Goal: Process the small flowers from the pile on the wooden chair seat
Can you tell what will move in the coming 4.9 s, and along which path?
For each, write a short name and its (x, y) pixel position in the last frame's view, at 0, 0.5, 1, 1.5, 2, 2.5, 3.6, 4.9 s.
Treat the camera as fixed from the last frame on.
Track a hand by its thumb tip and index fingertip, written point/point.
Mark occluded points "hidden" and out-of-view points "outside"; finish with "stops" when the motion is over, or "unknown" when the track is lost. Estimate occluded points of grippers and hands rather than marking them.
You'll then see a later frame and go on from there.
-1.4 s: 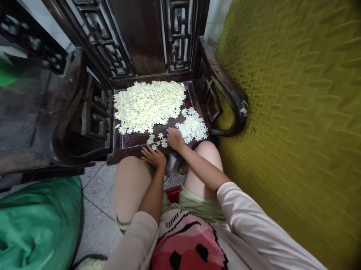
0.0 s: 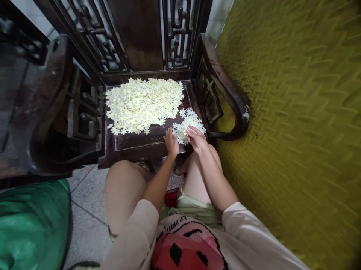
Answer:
small pale yellow flower: (187, 133) (164, 141) (165, 147) (165, 150) (165, 149) (165, 149) (168, 154) (169, 151)
left hand: (175, 135)/(172, 128) (162, 148)/(164, 151) (162, 146)/(164, 153) (163, 148)/(164, 156) (167, 148)/(165, 148) (168, 150)/(167, 150) (167, 152)/(165, 154) (168, 151)/(168, 152)
right hand: (186, 131)/(188, 127) (162, 145)/(166, 135) (169, 146)/(166, 142) (165, 149)/(163, 145) (166, 147)/(164, 143) (166, 147)/(164, 143) (167, 151)/(165, 148) (168, 149)/(166, 146)

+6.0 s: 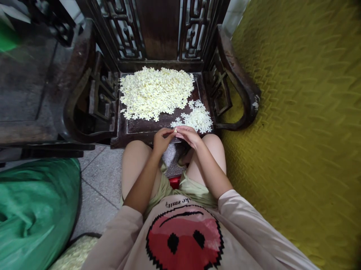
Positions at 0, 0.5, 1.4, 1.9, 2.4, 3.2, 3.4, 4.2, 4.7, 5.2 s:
left hand: (176, 133)/(175, 132) (177, 133)/(175, 132) (176, 135)/(175, 133) (176, 135)/(174, 133) (175, 132)/(175, 134) (172, 130)/(172, 135) stops

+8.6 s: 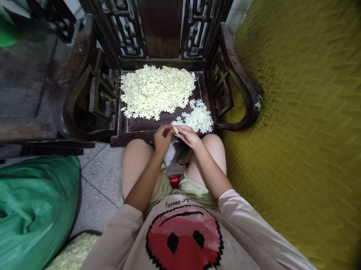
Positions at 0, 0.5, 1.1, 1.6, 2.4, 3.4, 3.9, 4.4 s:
left hand: (174, 129)/(174, 127) (174, 130)/(175, 127) (174, 130)/(174, 128) (174, 130)/(174, 128) (173, 130)/(172, 130) (173, 131)/(172, 134) (171, 131)/(170, 133) (173, 130)/(175, 133)

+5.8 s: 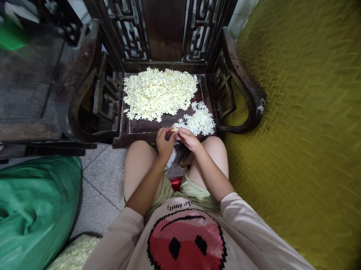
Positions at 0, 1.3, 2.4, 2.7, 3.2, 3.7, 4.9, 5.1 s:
small pale yellow flower: (175, 130) (175, 133) (177, 137) stops
left hand: (175, 132)/(173, 131) (173, 132)/(172, 132) (174, 132)/(174, 132) (177, 134)/(178, 134) stops

